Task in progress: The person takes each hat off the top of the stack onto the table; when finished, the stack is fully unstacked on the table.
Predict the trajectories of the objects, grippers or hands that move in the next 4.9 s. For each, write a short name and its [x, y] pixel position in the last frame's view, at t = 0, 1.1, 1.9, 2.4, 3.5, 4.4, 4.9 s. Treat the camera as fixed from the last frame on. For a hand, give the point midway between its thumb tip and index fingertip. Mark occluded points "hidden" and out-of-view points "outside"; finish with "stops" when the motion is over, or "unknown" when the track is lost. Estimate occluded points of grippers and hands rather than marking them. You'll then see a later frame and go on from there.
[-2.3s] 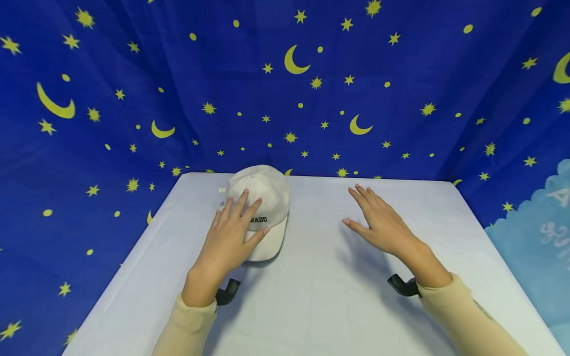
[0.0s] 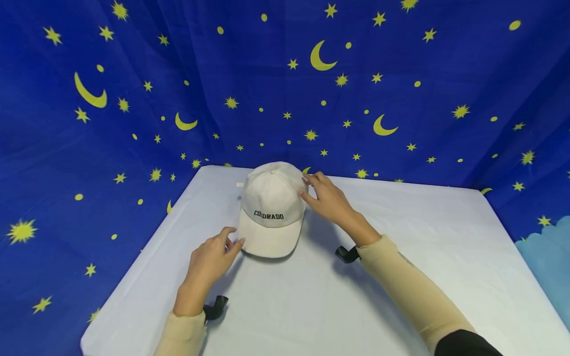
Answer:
white Colorado baseball cap: [271, 207] [273, 206] [274, 205] [273, 203] [274, 195] [295, 193] [305, 193]
left hand: [237, 235] [240, 239] [239, 243] [240, 243] [243, 239] [258, 238] [267, 239]
right hand: [298, 183] [301, 186] [302, 185] [301, 182] [297, 171] [324, 168] [335, 167]

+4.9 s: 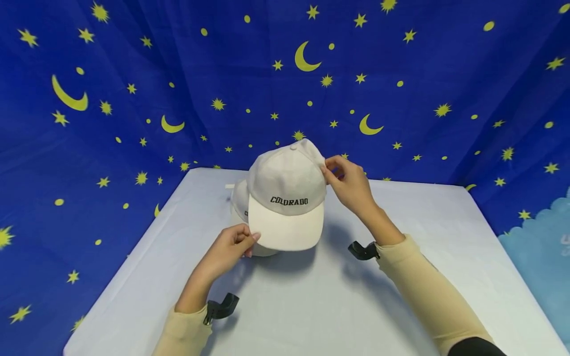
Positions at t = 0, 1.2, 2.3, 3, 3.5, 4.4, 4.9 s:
white Colorado baseball cap: [288, 192] [317, 201] [348, 211] [366, 215] [374, 218] [392, 225] [407, 230]
left hand: [254, 240] [280, 249] [310, 261] [330, 264] [338, 266] [356, 273] [372, 275]
right hand: [320, 167] [352, 175] [386, 184] [403, 189] [412, 193] [432, 202] [449, 206]

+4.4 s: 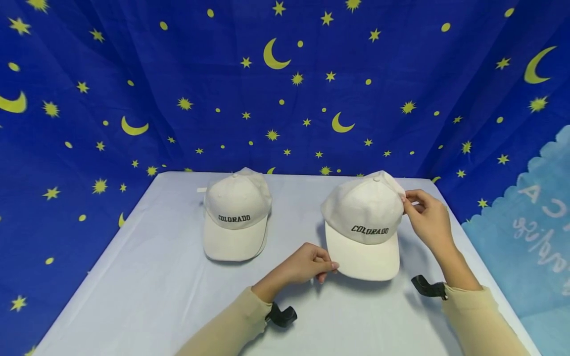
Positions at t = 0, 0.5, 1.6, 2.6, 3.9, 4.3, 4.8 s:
white Colorado baseball cap: [365, 222] [380, 225] [401, 226] [415, 225] [427, 227] stops
left hand: [333, 270] [348, 271] [372, 270] [386, 268] [397, 270] stops
right hand: [401, 197] [417, 200] [437, 203] [454, 201] [465, 205] [463, 207] [462, 210]

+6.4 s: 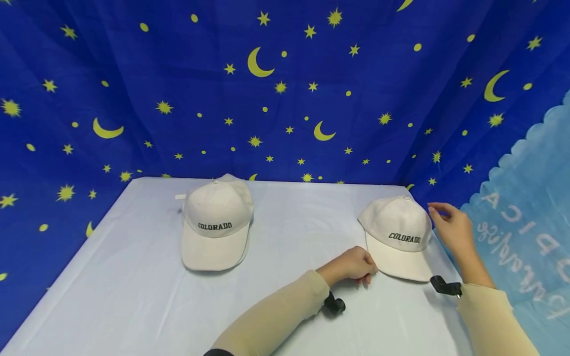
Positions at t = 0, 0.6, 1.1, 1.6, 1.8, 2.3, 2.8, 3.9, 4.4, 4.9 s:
left hand: [374, 274] [362, 268] [349, 263] [330, 258] [318, 254] [304, 253] [282, 247] [216, 247] [204, 257] [198, 260]
right hand: [429, 206] [415, 196] [385, 191] [359, 191] [349, 194] [316, 205] [294, 208] [264, 207] [254, 199] [246, 194]

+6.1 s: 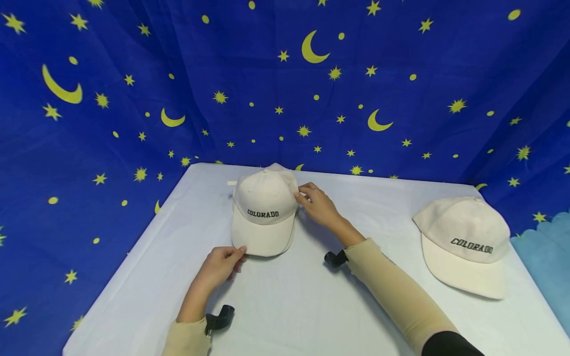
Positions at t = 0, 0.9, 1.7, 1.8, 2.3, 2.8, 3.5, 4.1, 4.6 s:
white Colorado baseball cap: [265, 208] [263, 206] [261, 201] [261, 200] [261, 197] [260, 193] [260, 186] [274, 188] [289, 193]
left hand: [243, 256] [241, 251] [239, 246] [239, 246] [239, 242] [238, 242] [238, 236] [253, 243] [269, 249]
right hand: [291, 192] [293, 191] [291, 187] [291, 186] [292, 182] [292, 178] [296, 170] [312, 171] [330, 175]

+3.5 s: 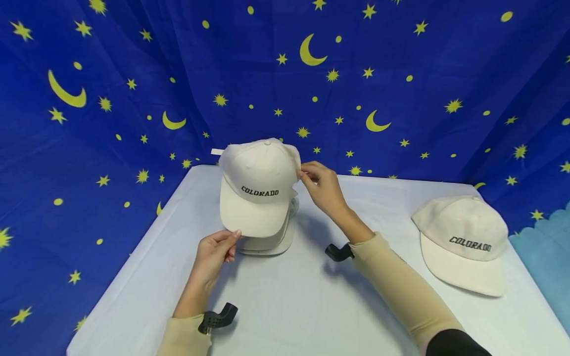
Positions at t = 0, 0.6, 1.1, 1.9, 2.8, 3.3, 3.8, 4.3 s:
white Colorado baseball cap: [260, 186] [273, 188] [288, 193] [313, 196] [338, 200] [353, 202] [366, 204] [375, 207]
left hand: [239, 236] [253, 242] [269, 248] [290, 248] [315, 252] [330, 253] [342, 255] [352, 258]
right hand: [295, 171] [311, 171] [329, 175] [355, 179] [382, 185] [399, 187] [412, 191] [420, 193]

